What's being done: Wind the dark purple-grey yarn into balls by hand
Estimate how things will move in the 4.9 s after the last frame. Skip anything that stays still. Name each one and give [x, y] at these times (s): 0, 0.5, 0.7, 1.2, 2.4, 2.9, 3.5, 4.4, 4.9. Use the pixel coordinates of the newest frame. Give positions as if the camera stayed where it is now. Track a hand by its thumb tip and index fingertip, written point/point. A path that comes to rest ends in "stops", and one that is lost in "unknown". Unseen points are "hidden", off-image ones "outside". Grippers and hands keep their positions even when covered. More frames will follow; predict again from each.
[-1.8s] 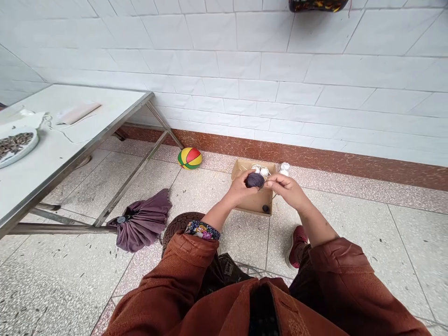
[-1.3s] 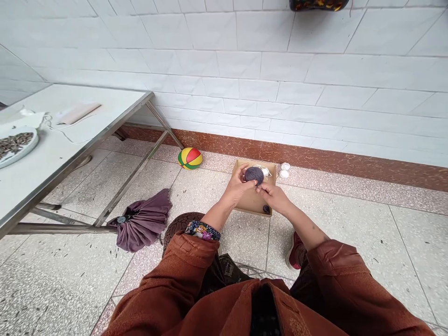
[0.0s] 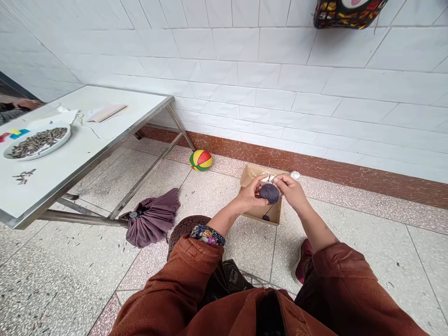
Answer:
large purple-grey yarn ball: [270, 193] [259, 182] [270, 194] [265, 180] [267, 198] [267, 187] [272, 194] [272, 198] [260, 185]
left hand: [268, 203]/[268, 175] [262, 188]/[254, 170] [271, 203]/[270, 180] [268, 188]/[260, 168] [267, 203]/[272, 184] [265, 189]/[268, 178] [275, 201]/[273, 188] [273, 206]/[274, 182] [266, 189]/[262, 180]
right hand: [273, 180]/[273, 184] [267, 198]/[264, 202] [286, 182]/[280, 185] [268, 202]/[267, 207] [272, 182]/[272, 186] [273, 190]/[270, 191] [283, 182]/[282, 186] [279, 182]/[278, 187] [266, 204]/[267, 209]

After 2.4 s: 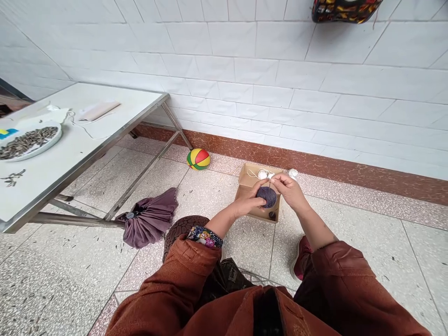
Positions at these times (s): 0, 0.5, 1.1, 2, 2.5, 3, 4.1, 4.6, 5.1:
large purple-grey yarn ball: [266, 197] [265, 186] [270, 193] [271, 197] [259, 184] [274, 193] [258, 183] [274, 202] [256, 184]
left hand: [265, 202]/[271, 182] [264, 188]/[266, 177] [273, 200]/[272, 186] [272, 204]/[272, 181] [264, 188]/[260, 178] [273, 199]/[276, 181] [264, 186]/[259, 176] [273, 210]/[276, 183] [262, 190]/[259, 178]
right hand: [271, 181]/[271, 184] [272, 188]/[269, 190] [282, 180]/[280, 185] [278, 181]/[277, 186] [265, 203]/[266, 208] [273, 188]/[273, 192] [263, 200]/[263, 205] [283, 178]/[281, 183] [262, 204]/[265, 209]

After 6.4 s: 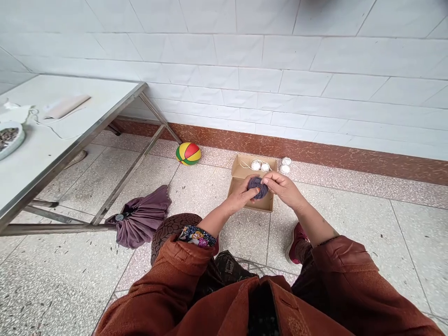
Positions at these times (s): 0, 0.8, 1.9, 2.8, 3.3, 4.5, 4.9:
large purple-grey yarn ball: [258, 188] [242, 175] [246, 178] [247, 178] [264, 195] [256, 187] [261, 190]
left hand: [260, 190]/[261, 178] [247, 178]/[245, 169] [252, 186]/[248, 173] [252, 184]/[249, 171] [263, 204]/[265, 175] [260, 198]/[259, 179] [263, 201]/[266, 178]
right hand: [263, 179]/[263, 185] [253, 190]/[253, 194] [254, 195]/[254, 199] [252, 198]/[255, 204] [267, 176]/[267, 182] [262, 187]/[261, 191] [265, 179]/[265, 184]

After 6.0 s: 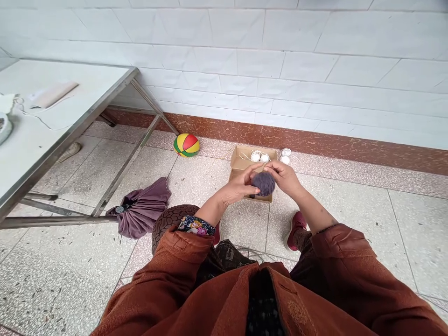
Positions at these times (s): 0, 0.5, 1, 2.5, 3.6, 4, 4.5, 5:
large purple-grey yarn ball: [263, 183] [247, 167] [254, 168] [261, 170] [258, 175] [256, 165] [262, 181] [249, 166]
small dark yarn ball: [252, 196] [265, 195] [271, 192] [265, 194] [255, 195] [251, 195] stops
left hand: [260, 191]/[265, 166] [252, 175]/[249, 161] [256, 176]/[258, 159] [259, 178]/[266, 156] [260, 186]/[265, 165] [255, 174]/[261, 155] [258, 187]/[268, 165] [251, 171]/[254, 160]
right hand: [265, 169]/[264, 173] [256, 180]/[256, 183] [264, 168]/[266, 174] [266, 166]/[268, 171] [266, 169]/[265, 174] [262, 174]/[260, 178] [267, 167]/[267, 171] [257, 181]/[256, 185]

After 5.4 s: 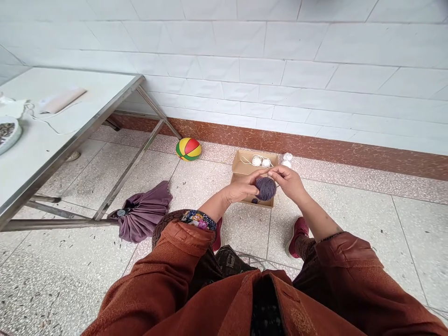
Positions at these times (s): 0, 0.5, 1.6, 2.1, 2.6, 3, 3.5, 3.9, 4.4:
large purple-grey yarn ball: [265, 189] [251, 171] [245, 170] [235, 164] [254, 181] [245, 184] [244, 185] [245, 175] [242, 151]
left hand: [259, 193]/[272, 172] [255, 178]/[256, 160] [240, 173]/[247, 157] [239, 168]/[236, 156] [256, 191]/[257, 166] [247, 193]/[246, 174] [248, 192]/[244, 173] [244, 178]/[247, 165] [243, 153]/[243, 145]
right hand: [269, 172]/[268, 177] [258, 188]/[261, 194] [258, 174]/[255, 175] [246, 183]/[247, 188] [263, 177]/[262, 180] [255, 187]/[254, 190] [254, 186]/[253, 188] [256, 168]/[256, 173] [254, 187]/[254, 191]

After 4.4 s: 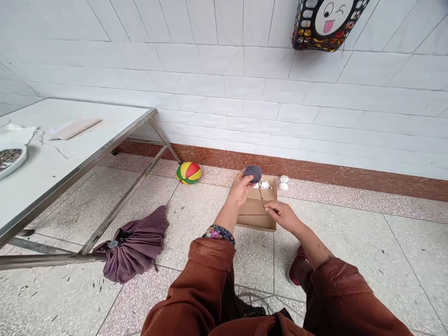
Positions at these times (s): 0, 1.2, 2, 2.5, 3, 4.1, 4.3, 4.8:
large purple-grey yarn ball: [252, 175] [260, 184] [267, 198] [253, 191] [261, 194] [257, 185] [256, 190] [270, 205]
small dark yarn ball: hidden hidden hidden [263, 213] [273, 205] hidden hidden hidden
left hand: [254, 177]/[252, 169] [263, 187]/[261, 179] [264, 203]/[268, 184] [257, 197]/[255, 185] [262, 201]/[264, 184] [260, 189]/[258, 180] [260, 192]/[258, 183] [266, 205]/[273, 188]
right hand: [265, 208]/[264, 212] [269, 193]/[268, 197] [269, 187]/[270, 193] [263, 200]/[262, 203] [268, 192]/[269, 197] [267, 199]/[267, 204] [267, 199]/[266, 203] [273, 189]/[272, 194]

